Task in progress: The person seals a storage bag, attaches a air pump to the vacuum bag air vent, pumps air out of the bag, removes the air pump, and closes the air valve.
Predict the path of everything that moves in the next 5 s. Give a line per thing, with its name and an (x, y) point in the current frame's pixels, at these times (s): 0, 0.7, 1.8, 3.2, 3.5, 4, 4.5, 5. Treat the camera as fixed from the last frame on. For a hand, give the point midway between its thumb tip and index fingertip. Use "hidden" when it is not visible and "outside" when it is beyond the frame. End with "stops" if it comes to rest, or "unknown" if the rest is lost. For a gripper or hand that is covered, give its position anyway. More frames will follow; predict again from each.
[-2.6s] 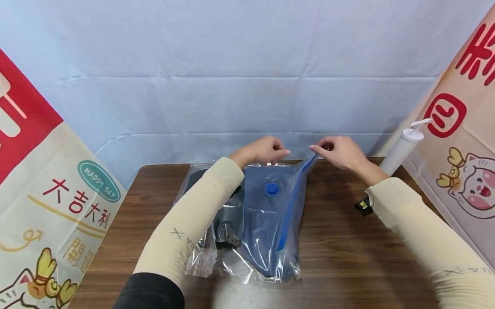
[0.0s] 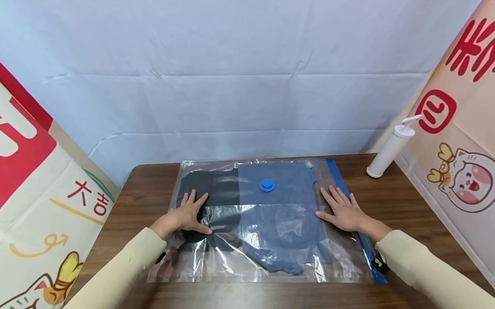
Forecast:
left hand: (216, 212) (215, 213) (240, 174) (267, 186) stops
right hand: (324, 200) (323, 200) (295, 174) (272, 183) stops

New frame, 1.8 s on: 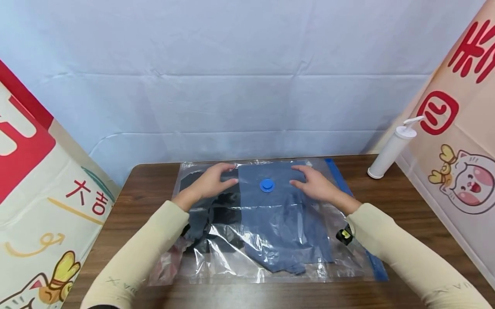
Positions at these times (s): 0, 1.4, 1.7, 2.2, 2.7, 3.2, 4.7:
left hand: (242, 174) (268, 186) stops
right hand: (296, 174) (274, 183) stops

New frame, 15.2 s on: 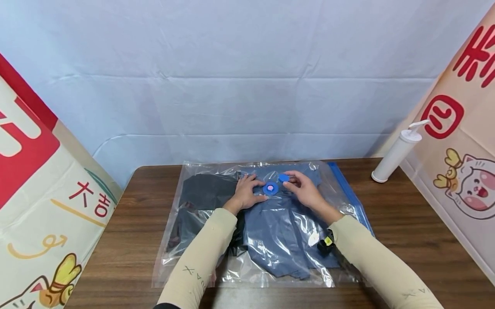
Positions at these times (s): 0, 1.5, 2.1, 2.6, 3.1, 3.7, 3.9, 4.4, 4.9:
round blue valve cap: (284, 178) (382, 194) (395, 205) (393, 210) stops
right hand: (289, 178) (384, 193) (398, 204) (398, 210) (399, 207) (411, 166) (412, 157) (406, 148) (406, 150)

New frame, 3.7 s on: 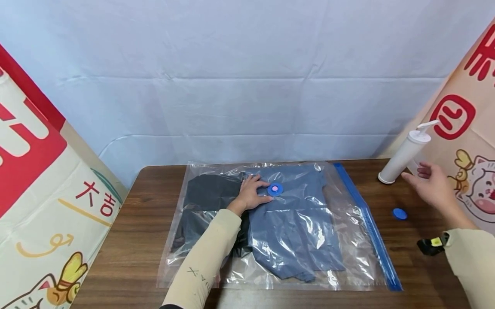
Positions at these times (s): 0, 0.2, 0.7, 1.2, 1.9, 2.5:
white hand air pump: (404, 156) (404, 156) (404, 156) (404, 157) (395, 146) (350, 141)
right hand: (419, 168) (421, 158) (414, 149) (414, 151) (402, 139) (359, 135)

